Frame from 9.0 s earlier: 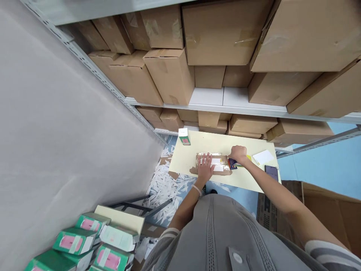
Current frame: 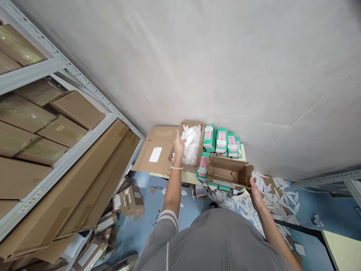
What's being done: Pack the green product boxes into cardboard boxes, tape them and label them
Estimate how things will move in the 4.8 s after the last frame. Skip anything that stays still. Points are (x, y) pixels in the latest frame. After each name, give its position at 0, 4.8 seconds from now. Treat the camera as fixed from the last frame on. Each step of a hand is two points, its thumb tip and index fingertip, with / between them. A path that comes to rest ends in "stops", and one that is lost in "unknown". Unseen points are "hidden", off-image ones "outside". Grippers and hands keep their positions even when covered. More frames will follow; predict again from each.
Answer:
small brown cardboard box with white labels: (228, 173) outside
left hand: (185, 141)/(179, 131) outside

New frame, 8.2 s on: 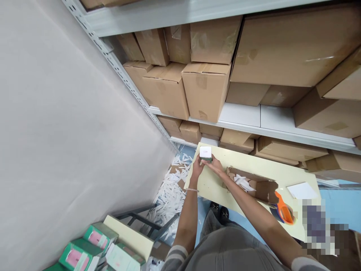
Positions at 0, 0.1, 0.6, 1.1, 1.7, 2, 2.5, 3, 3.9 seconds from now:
green and white product box: (206, 155) (206, 153) (234, 160) (252, 181) (249, 184) (245, 184) (251, 188) (253, 184) (253, 188)
left hand: (207, 161)/(202, 153) (207, 159)/(203, 151) (231, 169)/(227, 163) (251, 190)/(245, 177) (244, 188)/(242, 178) (236, 187)/(233, 173) (242, 184)/(237, 177) (230, 183)/(225, 172) (229, 184)/(231, 177)
right hand: (202, 161)/(207, 155) (202, 161)/(208, 153) (236, 172)/(240, 158) (252, 189)/(250, 180) (251, 193)/(251, 178) (249, 192)/(247, 180) (252, 192)/(248, 180) (254, 189)/(250, 176) (247, 187)/(241, 176)

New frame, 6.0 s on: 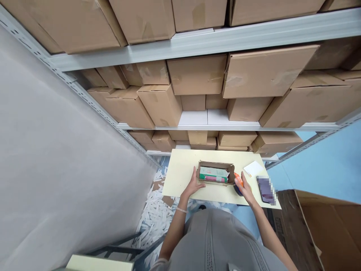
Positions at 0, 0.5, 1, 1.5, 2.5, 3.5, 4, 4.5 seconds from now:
orange and blue tape dispenser: (239, 184) (239, 184) (239, 184) (239, 184) (239, 184) (241, 172) (220, 173) (219, 175)
left hand: (206, 185)/(194, 166) (213, 190)/(207, 169) (208, 184)/(205, 168) (201, 172)/(203, 164) (212, 178)/(211, 167) (213, 171)/(216, 168) (210, 163)/(214, 165) (209, 167)/(213, 169)

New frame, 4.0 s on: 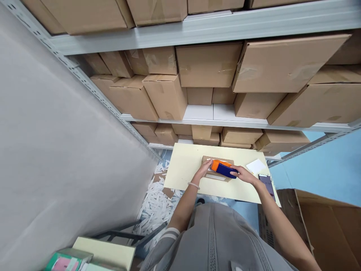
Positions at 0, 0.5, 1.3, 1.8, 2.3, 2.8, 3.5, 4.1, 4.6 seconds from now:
small brown cardboard box with white labels: (217, 170) (217, 171) (217, 170) (217, 170) (216, 168) (217, 167) (218, 167) (218, 169) (209, 166)
orange and blue tape dispenser: (225, 169) (222, 173) (226, 168) (232, 167) (229, 166) (230, 167) (258, 166) (249, 167) (238, 174)
left hand: (213, 159)/(217, 161) (212, 163)/(215, 165) (206, 159)/(204, 160) (196, 159)/(193, 162) (202, 163)/(202, 166) (201, 161)/(200, 158) (217, 167)/(216, 158) (218, 175)/(215, 163) (208, 170)/(207, 159)
right hand: (230, 173)/(226, 171) (231, 173)/(229, 174) (231, 164)/(238, 169) (233, 163)/(242, 169) (232, 164)/(239, 170) (233, 166)/(239, 171) (258, 163)/(267, 169) (237, 164)/(246, 167) (238, 169)/(237, 171)

